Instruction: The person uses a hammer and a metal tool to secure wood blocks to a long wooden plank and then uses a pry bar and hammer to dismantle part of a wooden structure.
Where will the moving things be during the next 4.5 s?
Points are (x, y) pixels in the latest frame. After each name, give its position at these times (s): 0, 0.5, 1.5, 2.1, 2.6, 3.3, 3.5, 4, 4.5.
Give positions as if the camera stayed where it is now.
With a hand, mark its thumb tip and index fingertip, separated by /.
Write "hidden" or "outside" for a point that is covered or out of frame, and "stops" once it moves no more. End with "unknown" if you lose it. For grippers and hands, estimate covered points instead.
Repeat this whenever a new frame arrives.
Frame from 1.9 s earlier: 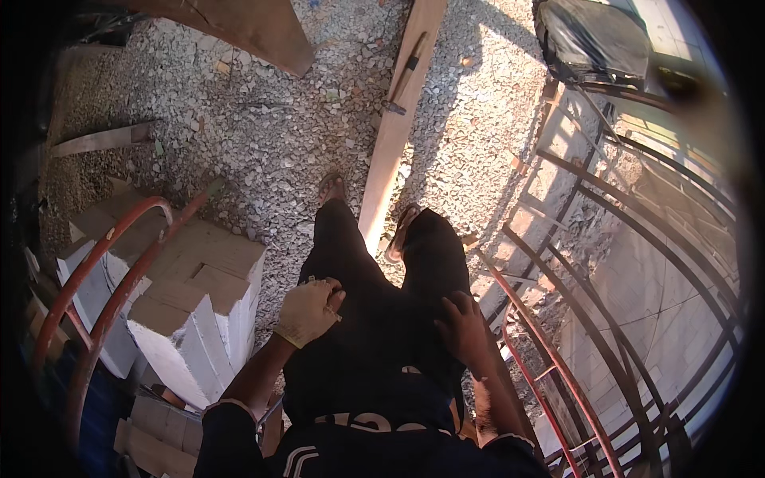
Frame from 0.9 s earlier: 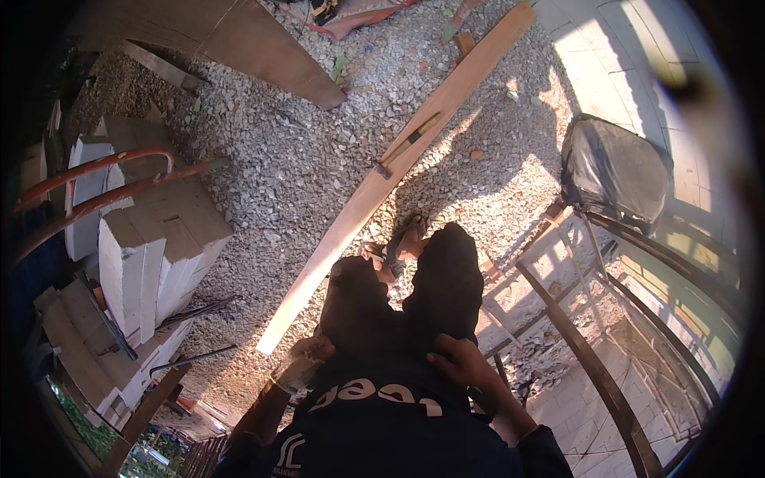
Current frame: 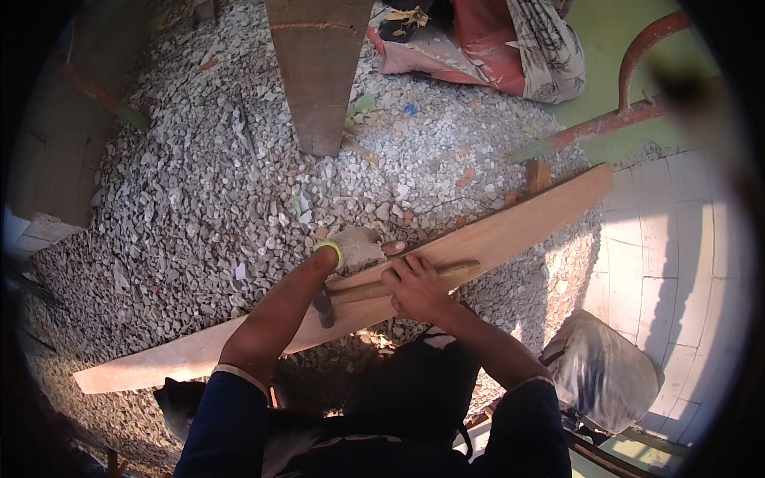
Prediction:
long wooden plank: (353, 304) (375, 291) (232, 349) (219, 377) (213, 368) (187, 360) (192, 354) (183, 317) (218, 307)
wooden-handled hammer: (380, 290) (520, 299) (448, 277) (447, 278) (445, 279) (438, 286) stops
L-shaped wooden block: (537, 179) (537, 179) (537, 179) (537, 179) (537, 179) (537, 179) (537, 179) (537, 179) (524, 196)
left hand: (400, 250)/(374, 246) (407, 287)/(382, 262) (236, 367)/(225, 352) (259, 363)/(247, 355) (241, 372)/(231, 353) (159, 379)/(154, 366) (169, 364)/(162, 353) (171, 329)/(155, 321) (143, 358)/(144, 369)
right hand: (398, 297)/(391, 276) (500, 322)/(508, 318) (432, 289)/(447, 279) (377, 302)/(363, 278) (436, 302)/(443, 271) (541, 236)/(524, 232) (534, 202)/(522, 198) (434, 175)/(443, 172) (516, 182)/(539, 166)

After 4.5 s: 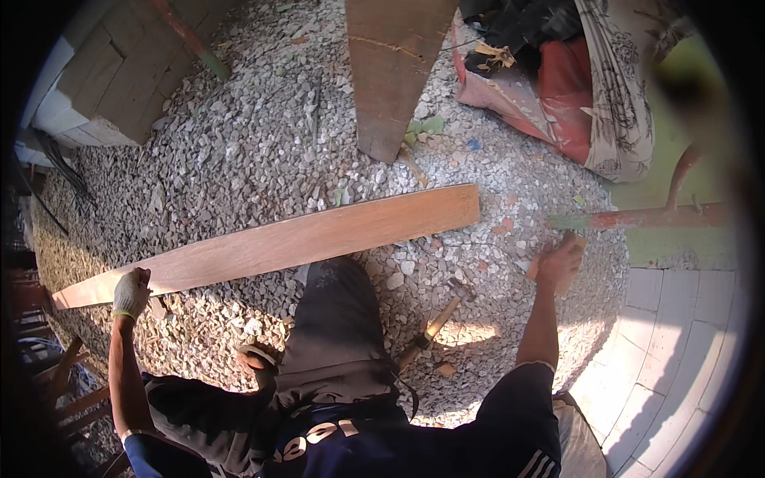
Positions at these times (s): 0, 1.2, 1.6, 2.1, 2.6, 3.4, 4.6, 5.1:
long wooden plank: (233, 257) (201, 279) (197, 285) (191, 289) (186, 287) (173, 293) (182, 297) (182, 314)
L-shaped wooden block: (552, 261) (216, 192) (224, 202) (205, 236) (193, 243) (192, 245) (197, 244) (207, 253)
left hand: (147, 273)/(144, 282) (200, 275)/(187, 256) (191, 286)/(179, 270) (178, 284)/(170, 266) (182, 282)/(171, 266) (168, 293)/(154, 266) (173, 315)/(149, 270) (171, 326)/(146, 280)
right hand: (550, 245)/(577, 236) (225, 190)/(266, 157) (236, 186)/(258, 166) (223, 234)/(226, 215) (205, 239)/(217, 234) (204, 276)/(212, 252) (203, 249)/(213, 224) (220, 257)/(237, 250)

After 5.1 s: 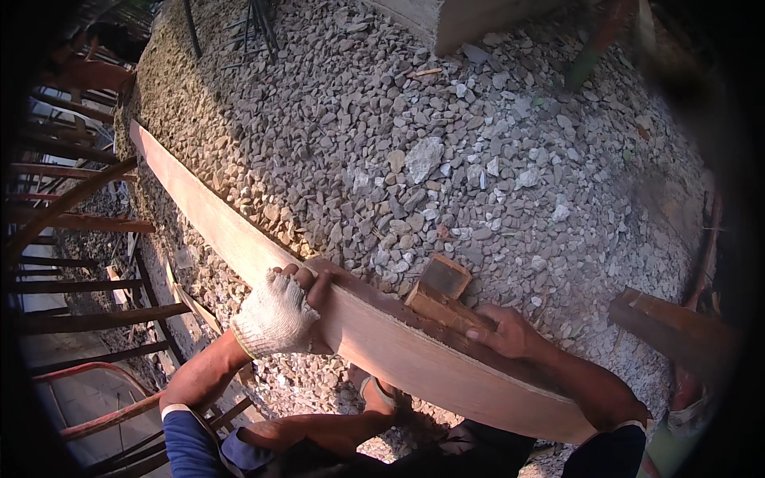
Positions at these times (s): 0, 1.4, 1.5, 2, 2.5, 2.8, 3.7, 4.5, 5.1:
long wooden plank: (317, 299) (311, 278) (311, 278) (262, 278) (279, 287) stops
wooden-handled hammer: (542, 452) (542, 452) (542, 452) (542, 452) (542, 452) (542, 452) (542, 452) (541, 449) (439, 354)
L-shaped wooden block: (442, 299) (374, 260) stops
left hand: (314, 342)/(322, 269) (328, 341)/(335, 261) (336, 332)/(331, 256) (392, 290)/(397, 227) (402, 278)/(408, 219) (405, 269)/(422, 238) (370, 271)/(371, 272) (366, 261)/(365, 260) (359, 274)/(362, 270)
right hand: (468, 333)/(477, 322) (413, 361)/(400, 321) (412, 354)/(398, 322) (428, 320)/(420, 294) (400, 272)/(406, 273) (414, 261)/(415, 263) (424, 391)/(447, 350) (537, 453)/(536, 452) (447, 402)/(432, 367)

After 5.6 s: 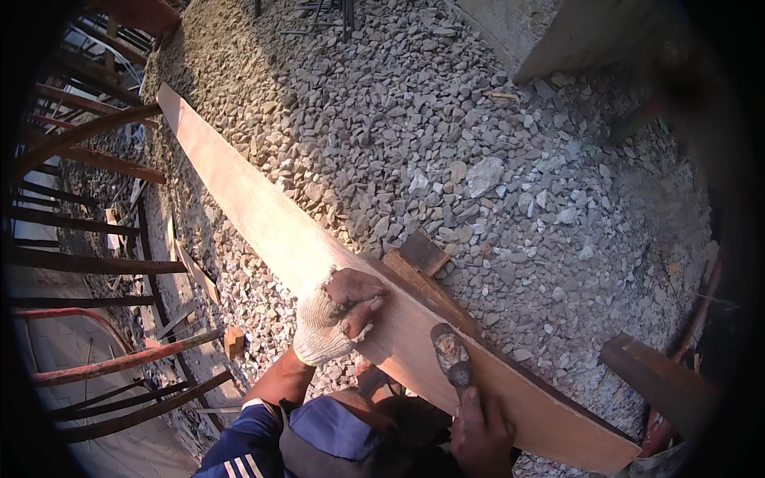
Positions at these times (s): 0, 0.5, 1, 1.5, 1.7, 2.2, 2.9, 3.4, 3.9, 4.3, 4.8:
long wooden plank: (329, 277) (329, 277) (329, 277) (329, 277) (329, 277) (329, 277) (345, 247) (342, 245) (344, 240) stops
wooden-handled hammer: (463, 385) (477, 393) (495, 369) (459, 376) (449, 378) (456, 386) (455, 325) outside hidden (499, 349) (491, 352)
left hand: (374, 304)/(377, 296) (368, 309)/(375, 294) (390, 295)/(387, 286) (389, 277)/(392, 266) (392, 283)/(395, 267) (393, 286)/(392, 272) (398, 225)/(396, 212) (402, 227)/(403, 212) (404, 219)/(406, 204) (397, 214)/(400, 203) (404, 211)/(402, 199)
right hand: (460, 416)/(472, 383) (464, 412)/(477, 387) (486, 382)/(509, 339) (461, 394)/(461, 357) (454, 396)/(437, 370) (450, 398)/(425, 387) (464, 364)/(458, 320) outside outside (489, 411)/(519, 372) (495, 418)/(521, 381)

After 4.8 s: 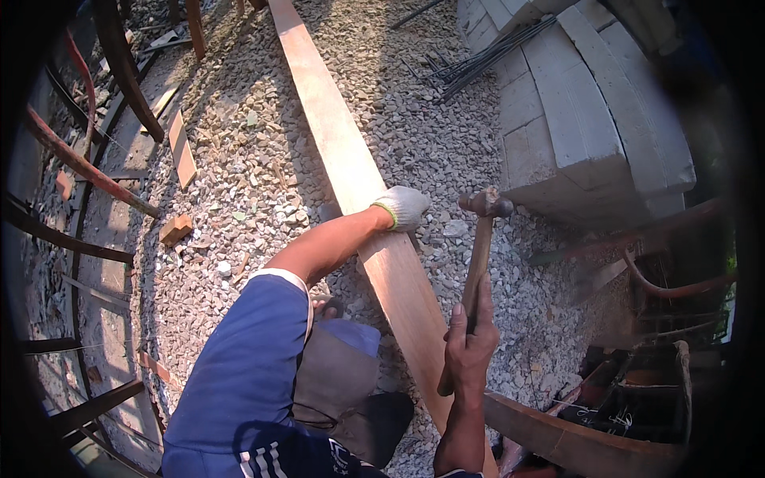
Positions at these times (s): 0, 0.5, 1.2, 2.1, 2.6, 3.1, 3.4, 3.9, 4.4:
long wooden plank: (368, 208) (365, 210) (372, 218) (365, 252) (363, 251) (366, 240) (369, 241) (373, 247) (367, 240)
wooden-handled hammer: (476, 272) (441, 285) (414, 288) (375, 390) stops
left hand: (415, 217)/(415, 211) (416, 216)/(416, 211) (415, 212)/(415, 207) (397, 202)/(400, 193) (399, 204)/(398, 197) (402, 208)/(399, 199) (405, 211)/(401, 201) (409, 214)/(403, 203) (405, 209)/(402, 202)
right hand: (462, 316)/(488, 285) (433, 318)/(455, 287) (404, 330)/(423, 301) (359, 406)/(376, 397) (290, 460)/(291, 460) (272, 441)/(275, 441) (269, 441)/(276, 442) (256, 444)/(268, 445) (247, 453)/(255, 452)

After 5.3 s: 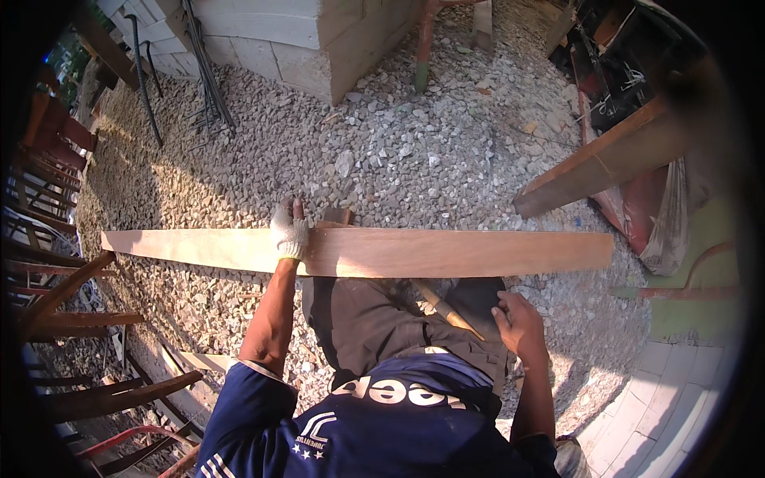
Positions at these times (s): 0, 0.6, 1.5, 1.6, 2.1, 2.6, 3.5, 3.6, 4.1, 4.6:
long wooden plank: (320, 252) (295, 251) (214, 241) (229, 248) (266, 257) (221, 233) (196, 247) stops
left hand: (297, 200)/(298, 203) (300, 305)/(310, 306) (170, 257)/(181, 259) (178, 265)/(193, 267) (268, 272)/(287, 264) (287, 259)/(305, 264) (355, 283)/(354, 268) (367, 289)/(368, 276) (375, 292)/(381, 300) (389, 311)/(388, 309)
right hand: (498, 310)/(502, 294) (466, 234)/(481, 223) (333, 246)/(343, 226) (312, 251)/(325, 227) (343, 270)/(355, 246) (382, 248)/(387, 236) (362, 297)/(360, 287) (373, 305)/(369, 297) (377, 309)/(378, 302) (386, 301)/(390, 300)

